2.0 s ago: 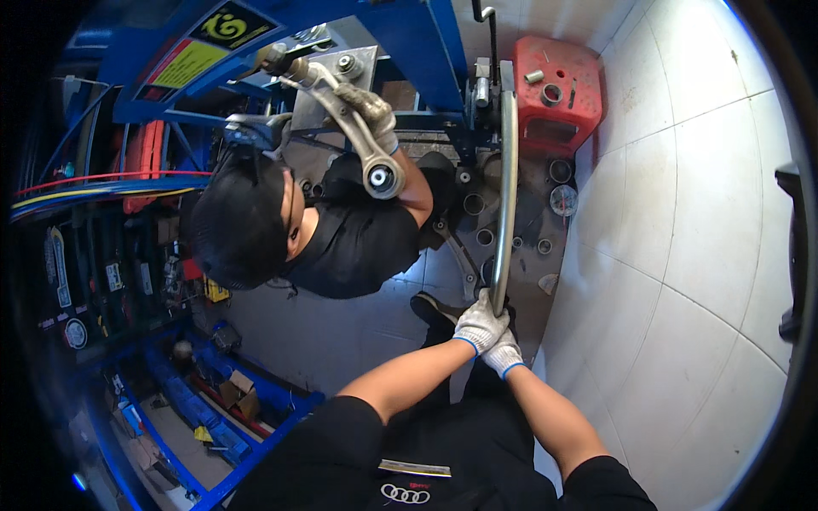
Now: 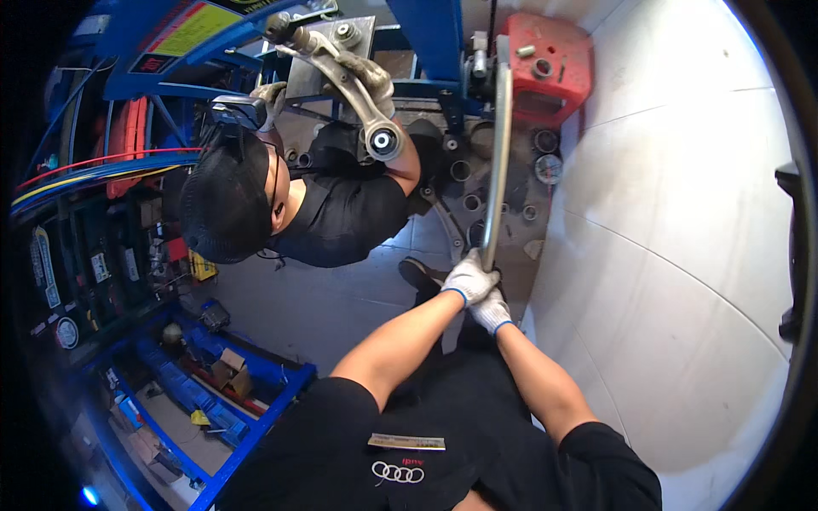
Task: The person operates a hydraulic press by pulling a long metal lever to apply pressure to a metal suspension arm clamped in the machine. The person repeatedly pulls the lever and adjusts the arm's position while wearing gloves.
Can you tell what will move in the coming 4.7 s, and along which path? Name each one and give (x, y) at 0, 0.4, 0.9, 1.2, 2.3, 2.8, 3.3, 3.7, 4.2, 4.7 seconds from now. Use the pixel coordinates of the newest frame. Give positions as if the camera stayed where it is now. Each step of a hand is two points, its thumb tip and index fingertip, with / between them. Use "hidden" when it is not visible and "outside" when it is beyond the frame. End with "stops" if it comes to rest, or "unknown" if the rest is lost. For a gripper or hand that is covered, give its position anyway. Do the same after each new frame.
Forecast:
long metal lever bar: (500, 160) (514, 171) (498, 163) (522, 186) (510, 168) (506, 157) (505, 153) (526, 167) (505, 153) (508, 166)
left hand: (500, 275)/(478, 252) (532, 286)/(514, 258) (507, 272)/(490, 259) (532, 274)/(530, 254) (525, 291)/(504, 266) (517, 288)/(499, 262) (502, 279)/(481, 256) (557, 280)/(534, 259) (502, 273)/(483, 256) (515, 284)/(488, 256)
right hand: (464, 300)/(464, 289) (478, 337)/(484, 310) (465, 302)/(473, 291) (483, 352)/(474, 327) (477, 319)/(477, 306) (474, 314)/(481, 297) (474, 295)/(477, 279) (512, 336)/(506, 331) (471, 292)/(477, 280) (473, 317)/(479, 294)

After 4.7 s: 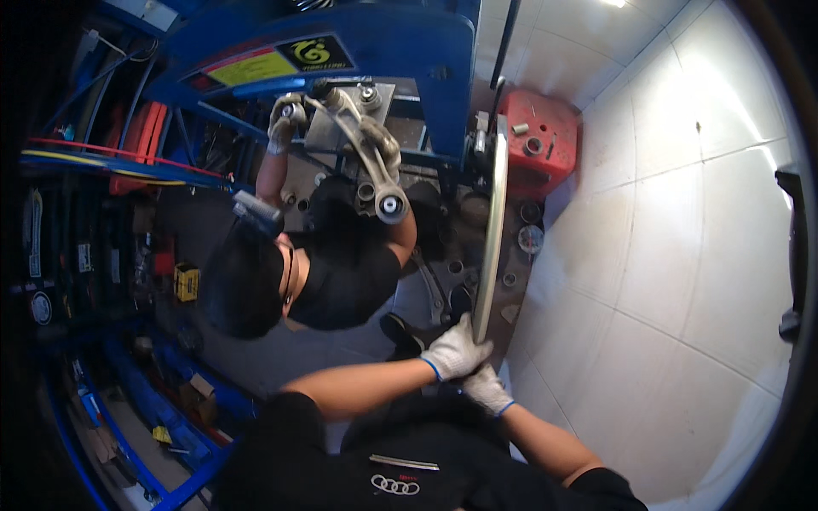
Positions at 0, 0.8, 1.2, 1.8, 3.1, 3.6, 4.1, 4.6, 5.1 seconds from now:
long metal lever bar: (495, 236) (493, 227) (498, 237) (519, 240) (504, 242) (492, 233) (494, 227) (519, 236) (491, 229)
left hand: (493, 340)/(470, 315) (490, 327)/(468, 309) (504, 344)/(482, 312) (535, 339)/(518, 313) (518, 334)/(498, 307) (485, 332)/(472, 313) (489, 330)/(473, 313) (536, 319)/(519, 309) (487, 335)/(471, 316)
right hand: (452, 368)/(459, 349) (458, 352)/(463, 342) (458, 382)/(464, 359) (492, 391)/(490, 369) (471, 380)/(470, 367) (451, 353)/(458, 340) (445, 361)/(447, 343) (505, 373)/(493, 360) (448, 365)/(451, 349)

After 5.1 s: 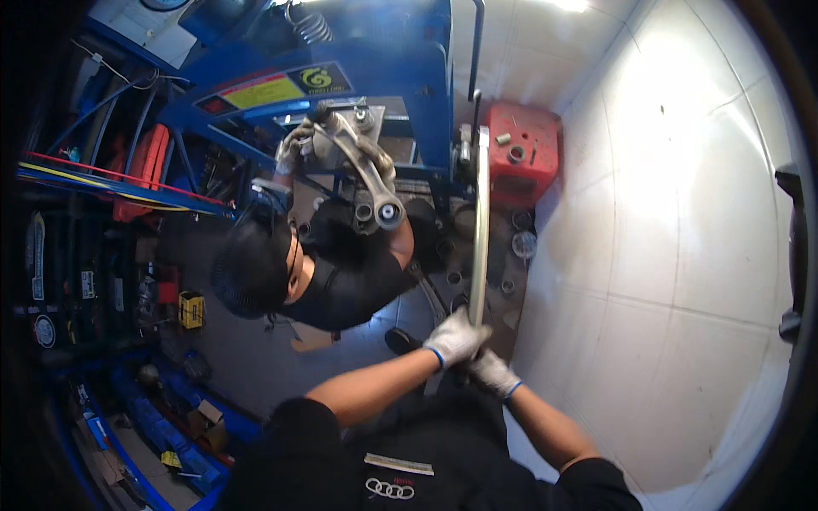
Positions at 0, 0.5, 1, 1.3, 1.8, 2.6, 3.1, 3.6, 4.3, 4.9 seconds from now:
long metal lever bar: (482, 230) (486, 230) (493, 233) (481, 231) (485, 233) (486, 231) (499, 237) (484, 247) (483, 234) (494, 250)
left hand: (488, 327)/(471, 313) (491, 324)/(467, 306) (507, 314)/(484, 296) (483, 324)/(465, 311) (491, 330)/(463, 309) (483, 331)/(463, 315) (519, 342)/(495, 299) (486, 341)/(470, 328) (478, 339)/(469, 331) (543, 346)/(547, 347)
right hand: (453, 361)/(455, 347) (463, 353)/(469, 338) (468, 361)/(467, 349) (452, 349)/(459, 340) (452, 365)/(453, 342) (456, 365)/(454, 348) (490, 389)/(485, 388) (542, 357)/(541, 361) (451, 359)/(446, 342) (483, 355)/(484, 331)

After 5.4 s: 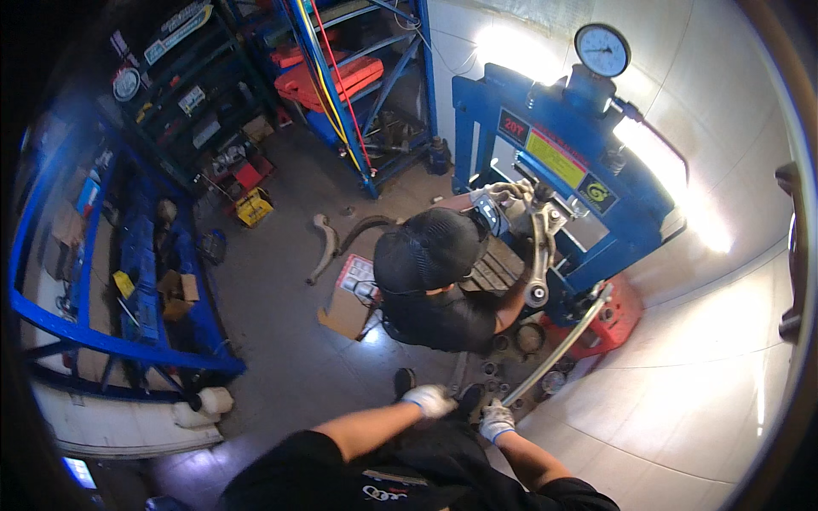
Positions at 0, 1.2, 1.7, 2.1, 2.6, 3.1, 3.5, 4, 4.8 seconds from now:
long metal lever bar: (560, 351) (597, 352) (554, 355) (591, 355) (557, 359) (604, 343) (557, 358) (604, 356) (605, 355)
left hand: (451, 404)/(439, 397) (338, 414)/(333, 410) (317, 427)/(312, 427) (340, 412)/(336, 409) (327, 416)/(320, 416) (335, 413)/(332, 410) (317, 433)/(312, 428) (340, 407)/(336, 406) (343, 410)/(341, 405)
right hand: (482, 421)/(485, 413) (571, 423)/(568, 421) (477, 412)/(484, 410) (549, 423)/(553, 415) (477, 411)/(478, 414) (586, 409)/(584, 396) (481, 416)/(480, 421) (587, 420)/(589, 406) (576, 410)/(585, 403)

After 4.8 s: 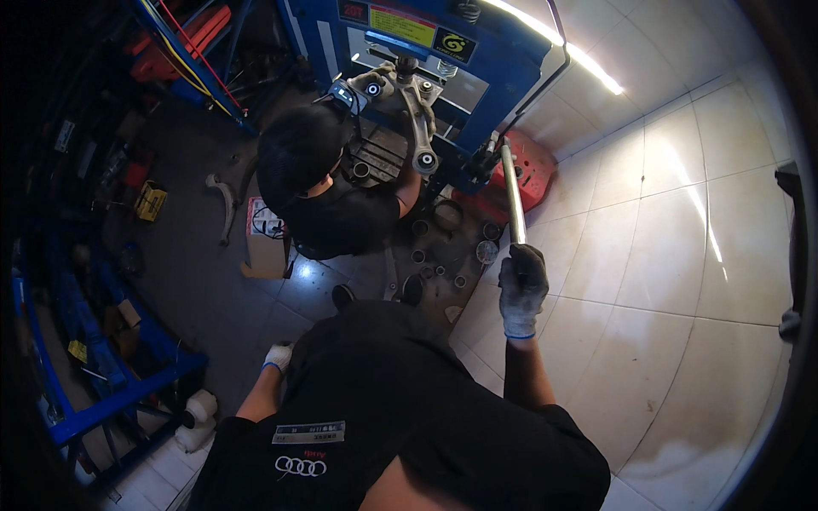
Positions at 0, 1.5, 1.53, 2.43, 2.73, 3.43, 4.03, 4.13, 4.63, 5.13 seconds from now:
long metal lever bar: (514, 199) (466, 224) (467, 225) (517, 212) (508, 212) (481, 273) (477, 269) (481, 272) (459, 252) (447, 248)
left hand: (296, 348)/(293, 346) (249, 352)/(248, 349) (250, 351)/(249, 347) (290, 338)/(287, 334) (297, 336)/(294, 335) (290, 340)/(288, 339) (277, 352)/(278, 350) (278, 354)/(277, 352) (266, 363)/(265, 360) (261, 368)/(259, 363)
right hand: (504, 263)/(510, 253) (412, 294)/(433, 282) (414, 295)/(437, 280) (549, 254)/(522, 239) (523, 255)/(492, 237) (469, 291)/(468, 295) (469, 284)/(465, 281) (473, 287)/(468, 281) (452, 272)/(447, 266) (431, 258)/(430, 255)

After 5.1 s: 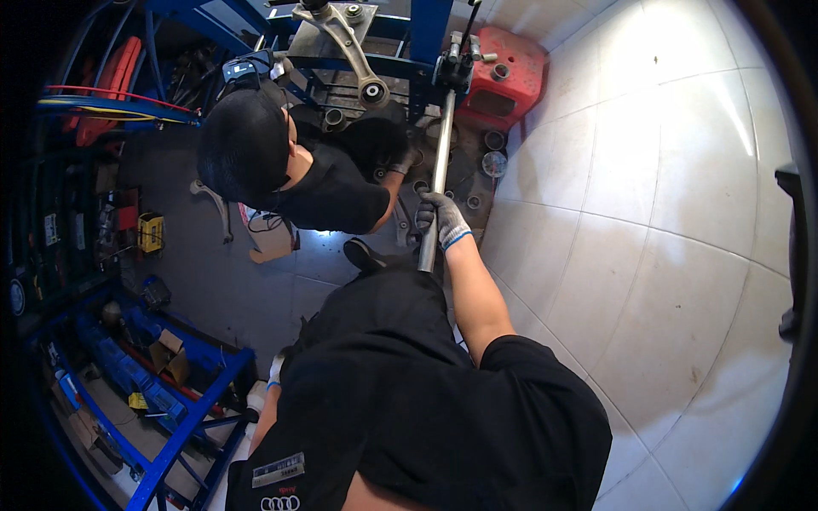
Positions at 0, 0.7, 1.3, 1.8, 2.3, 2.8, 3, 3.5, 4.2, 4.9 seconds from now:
long metal lever bar: (438, 179) (453, 171) (461, 170) (454, 175) (453, 174) (455, 173) (453, 174) (456, 172) (453, 173) (450, 179)
left hand: (293, 352)/(291, 347) (335, 275)/(332, 272) (331, 358)/(333, 362) (334, 356)/(336, 359) (326, 353)/(327, 356) (321, 351)/(323, 354) (321, 348)/(322, 351) (323, 343)/(324, 344) (324, 344)/(324, 345) (296, 367)/(297, 367)
right hand: (423, 195)/(422, 192) (446, 192)/(461, 202) (460, 202)/(473, 200) (451, 188)/(440, 194) (440, 197)/(449, 203) (444, 209)/(459, 214) (444, 205)/(455, 217) (440, 211)/(471, 210) (432, 214)/(455, 216) (431, 213)/(455, 218)

